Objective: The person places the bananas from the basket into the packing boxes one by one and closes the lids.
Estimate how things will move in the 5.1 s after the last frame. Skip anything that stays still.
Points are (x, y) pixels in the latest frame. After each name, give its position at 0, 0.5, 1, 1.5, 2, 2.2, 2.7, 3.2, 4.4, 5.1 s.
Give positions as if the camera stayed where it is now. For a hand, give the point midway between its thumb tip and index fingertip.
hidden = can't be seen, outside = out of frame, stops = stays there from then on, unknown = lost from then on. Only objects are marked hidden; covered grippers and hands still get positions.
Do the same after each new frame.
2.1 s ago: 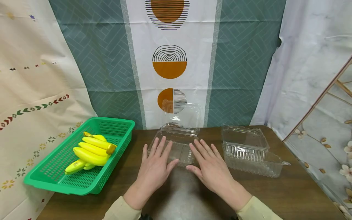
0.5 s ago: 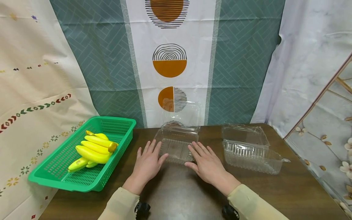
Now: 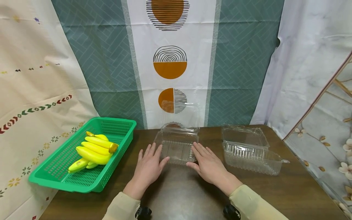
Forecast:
left hand: (163, 153) (164, 156) (166, 159) (166, 163) (165, 163) (165, 161) (164, 163) stops

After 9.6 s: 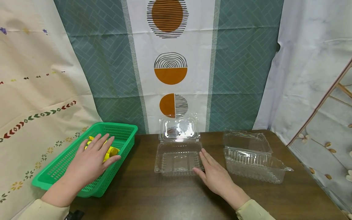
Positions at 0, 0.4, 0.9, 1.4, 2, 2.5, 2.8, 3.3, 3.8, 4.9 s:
left hand: (114, 149) (108, 150) (102, 155) (100, 159) (101, 161) (103, 161) (104, 160) (106, 158) (107, 157) (109, 154)

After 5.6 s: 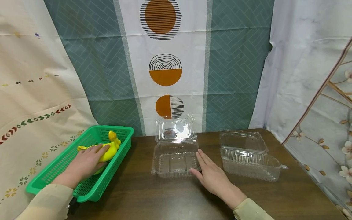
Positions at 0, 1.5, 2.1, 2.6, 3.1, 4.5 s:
bunch of yellow bananas: (83, 149) (83, 182) (81, 171) stops
left hand: (105, 156) (99, 164) (106, 158) (109, 160) (106, 163) (108, 157)

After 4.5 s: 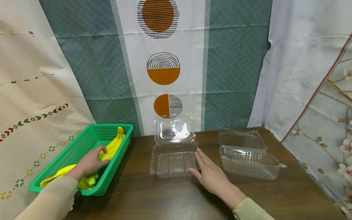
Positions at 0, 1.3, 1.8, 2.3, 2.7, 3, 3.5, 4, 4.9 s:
bunch of three yellow bananas: (112, 147) (112, 144) (110, 140) (110, 135) (115, 133) (119, 132) (128, 133) (144, 135) (164, 146)
left hand: (106, 157) (105, 151) (99, 148) (98, 144) (103, 141) (107, 142) (116, 142) (131, 145) (151, 154)

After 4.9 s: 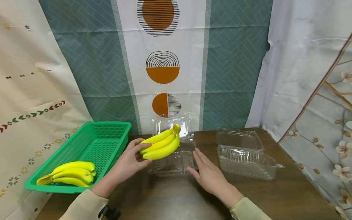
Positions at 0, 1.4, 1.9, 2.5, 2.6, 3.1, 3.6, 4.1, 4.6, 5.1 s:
bunch of three yellow bananas: (162, 145) (170, 155) (172, 156) stops
left hand: (149, 154) (158, 162) stops

